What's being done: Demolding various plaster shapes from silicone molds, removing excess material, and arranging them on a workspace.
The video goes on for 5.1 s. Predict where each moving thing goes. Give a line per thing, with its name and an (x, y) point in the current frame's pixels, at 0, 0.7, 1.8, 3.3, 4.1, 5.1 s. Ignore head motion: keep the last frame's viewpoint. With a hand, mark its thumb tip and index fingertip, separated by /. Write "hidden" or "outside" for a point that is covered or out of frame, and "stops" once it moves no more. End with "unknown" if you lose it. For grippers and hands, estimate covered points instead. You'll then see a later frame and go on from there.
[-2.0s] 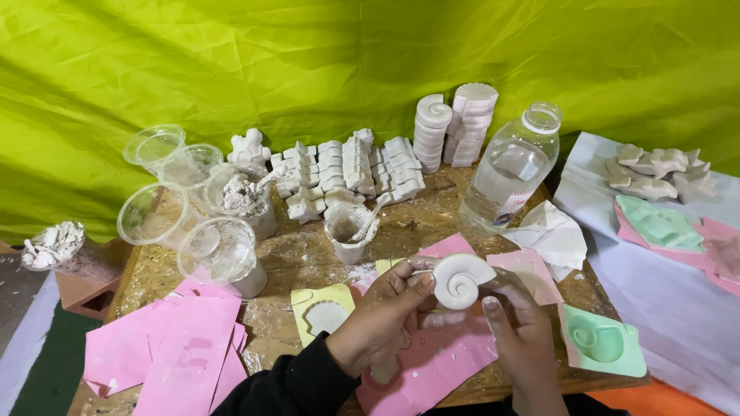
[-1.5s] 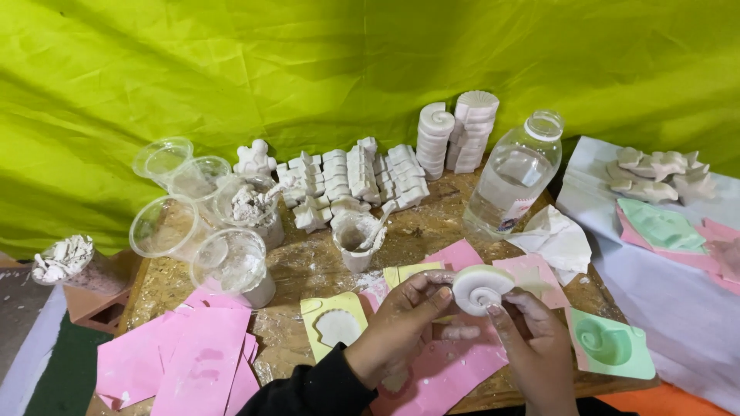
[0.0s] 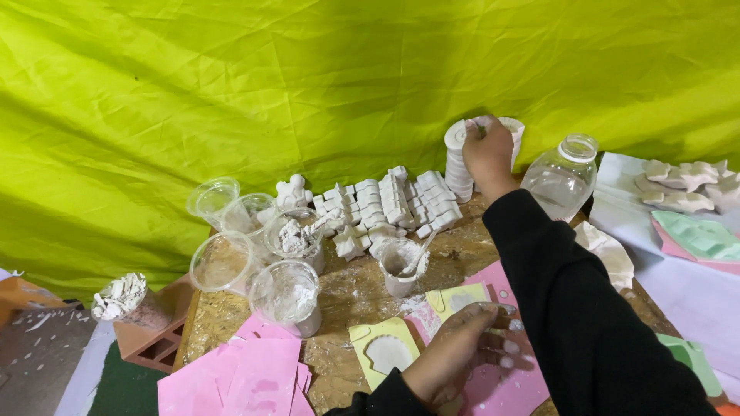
white spiral shell plaster cast: (462, 134) (466, 137) (467, 138) (477, 138) stops
yellow silicone seahorse mold: (457, 299) (457, 299) (457, 299) (473, 315) (498, 316) (512, 323)
white seahorse plaster cast: (462, 302) (462, 302) hidden (472, 315) (501, 318) (520, 325)
left hand: (494, 302)/(515, 324) (493, 302)/(513, 320) (492, 302)/(514, 317) (460, 301)/(451, 282) (491, 295)/(489, 278) (501, 319)/(499, 309)
right hand: (471, 123)/(471, 122) (446, 153)/(473, 125) (452, 154)/(471, 129) (502, 320)/(496, 295) (513, 318)/(524, 338) (534, 320)/(535, 317)

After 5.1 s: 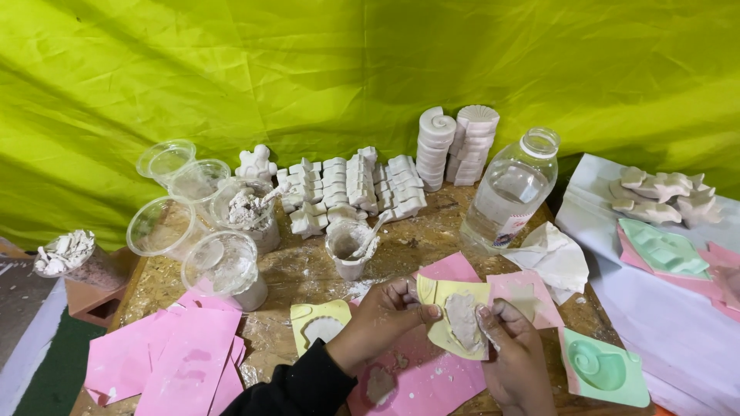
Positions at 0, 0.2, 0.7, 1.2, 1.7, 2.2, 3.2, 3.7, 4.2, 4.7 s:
yellow silicone seahorse mold: (456, 317) (456, 317) (455, 307) (453, 309) (454, 311) (454, 313) (438, 292) (445, 296) (436, 293) (442, 295)
white seahorse plaster cast: (462, 320) (464, 320) (458, 310) (452, 314) (453, 317) (456, 318) (435, 295) (444, 300) (434, 299) (437, 301)
left hand: (439, 312)/(441, 301) (439, 312)/(440, 302) (436, 298)/(420, 303) (433, 294)/(409, 302) (431, 295)/(411, 303) (432, 297)/(418, 299) (414, 276)/(402, 282) (418, 281)/(403, 289) (411, 275)/(416, 282) (414, 277)/(410, 289)
right hand: (480, 316)/(482, 314) (482, 313)/(482, 311) (482, 312)/(487, 308) (467, 312)/(472, 295) (473, 314)/(473, 308) (477, 313)/(475, 304) (456, 316)/(459, 310) (470, 316)/(474, 313) (456, 325)/(462, 322) (468, 323)/(472, 315)

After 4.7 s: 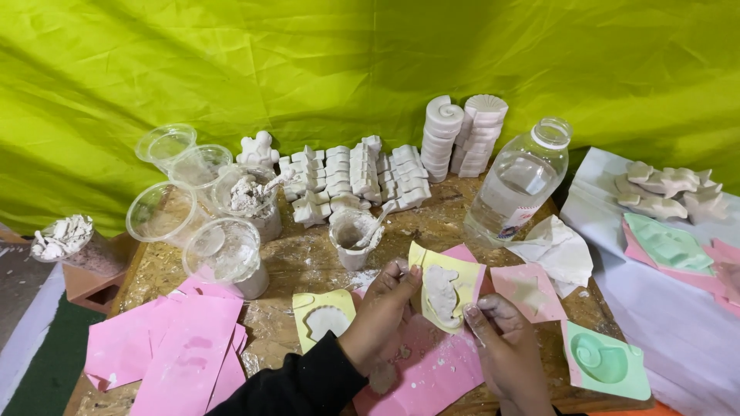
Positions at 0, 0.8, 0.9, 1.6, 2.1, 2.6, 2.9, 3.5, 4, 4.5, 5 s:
yellow silicone seahorse mold: (445, 287) (445, 284) (441, 284) (430, 276) (433, 281) (421, 277) (430, 300) (423, 287) stops
white seahorse plaster cast: (441, 292) (430, 296) (422, 321) (460, 376) (467, 377) (502, 304) (500, 308) (476, 311) (479, 316) (467, 301) (462, 298)
left hand: (418, 268)/(414, 280) (425, 274)/(434, 280) (425, 276)/(418, 276) (405, 260)/(414, 257) (413, 266)/(409, 279) (405, 269)/(411, 267) (424, 276)/(422, 271) (449, 299)/(461, 276) (455, 311)/(463, 310) (450, 313)/(445, 302) (448, 305)/(437, 305)
right hand: (470, 314)/(474, 307) (457, 311)/(457, 308) (457, 313)/(458, 309) (474, 303)/(474, 289) (462, 407)/(455, 373) (540, 299)/(490, 296) (501, 321)/(502, 291) (482, 313)/(476, 287) (476, 327)/(477, 290) (493, 317)/(493, 295) (508, 315)/(496, 297)

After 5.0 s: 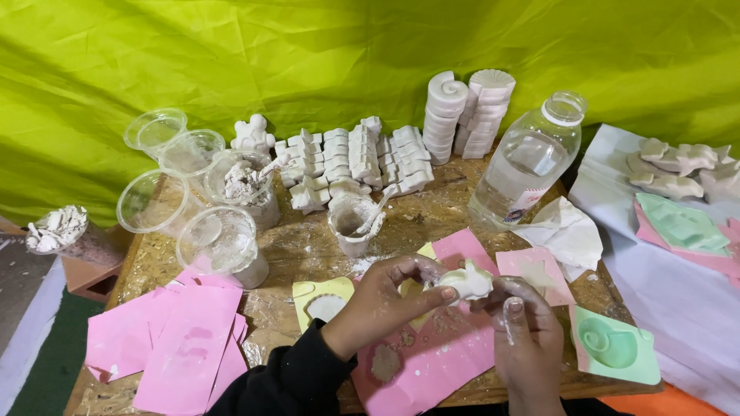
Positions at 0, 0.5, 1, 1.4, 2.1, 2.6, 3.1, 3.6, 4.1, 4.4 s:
white seahorse plaster cast: (466, 283) (470, 297) (466, 287) (462, 290) (462, 292) (462, 293) (466, 300) (464, 298) (451, 283) (457, 292)
left hand: (452, 291)/(440, 292) (455, 305)/(446, 300) (458, 312)/(462, 283) (457, 307)/(457, 293) (457, 308)/(452, 298) (459, 311)/(452, 298) (460, 320)/(457, 304) (460, 316)/(437, 312) (448, 298)/(453, 275) (452, 311)/(444, 286)
right hand: (514, 300)/(501, 281) (508, 299)/(500, 292) (478, 304)/(478, 294) (470, 302)/(465, 299) (472, 304)/(466, 298) (473, 301)/(464, 315) (498, 298)/(487, 287) (493, 299)/(486, 286) (474, 304)/(471, 290) (476, 307)/(474, 301)

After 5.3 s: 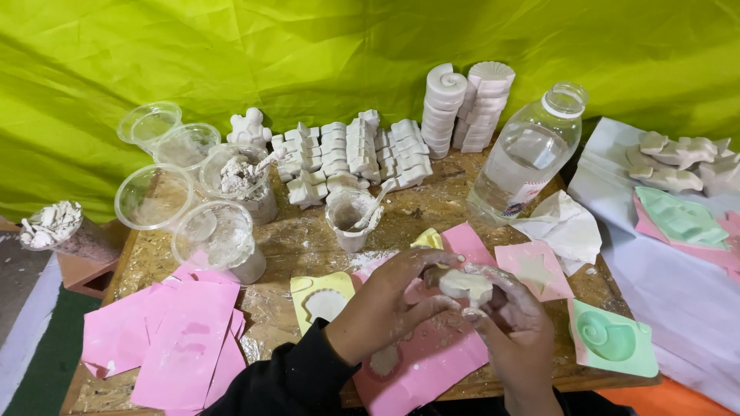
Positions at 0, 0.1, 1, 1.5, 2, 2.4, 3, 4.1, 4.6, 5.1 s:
yellow silicone seahorse mold: (427, 242) (427, 242) (427, 242) (427, 242) (427, 242) (427, 242) (427, 242) (408, 251) (405, 241) (408, 244)
white seahorse plaster cast: (466, 287) (459, 286) (438, 289) (438, 289) (438, 287) (440, 291) (439, 284) (382, 174) (365, 178) (374, 184)
left hand: (451, 300)/(460, 262) (448, 292)/(458, 261) (446, 299)/(449, 263) (445, 294)/(453, 259) (433, 278)/(447, 249) (428, 271)/(453, 262) (427, 266)/(435, 254) (415, 266)/(418, 269) (417, 263)/(414, 267) (413, 258)/(416, 260)
right hand: (469, 313)/(484, 273) (462, 320)/(483, 292) (453, 305)/(445, 293) (456, 303)/(446, 292) (477, 299)/(469, 289) (443, 336)/(467, 269) (441, 315)/(461, 297) (393, 181)/(377, 162) (369, 180)/(358, 170) (365, 185)/(361, 155)

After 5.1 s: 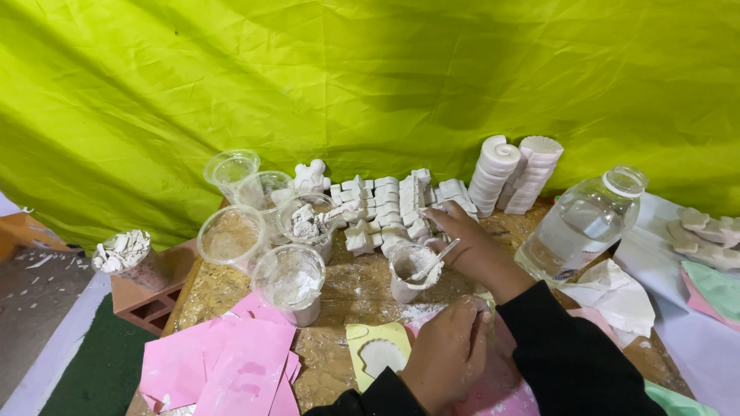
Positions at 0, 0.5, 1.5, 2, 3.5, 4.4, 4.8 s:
yellow silicone seahorse mold: (484, 303) (487, 323) (505, 325) (510, 333) (495, 271) stops
white seahorse plaster cast: (434, 239) (463, 233) stops
left hand: (488, 317)/(487, 319) (485, 310)/(482, 311) (480, 309)/(459, 332) (509, 331)/(510, 323) (362, 351)/(362, 344) (360, 347)/(350, 327) (355, 349)/(353, 328)
right hand: (427, 240)/(422, 211) (489, 345)/(491, 311) (526, 325)/(515, 309) (572, 345)/(524, 317) (500, 380)/(475, 363) (469, 347)/(461, 314) (417, 388)/(418, 365)

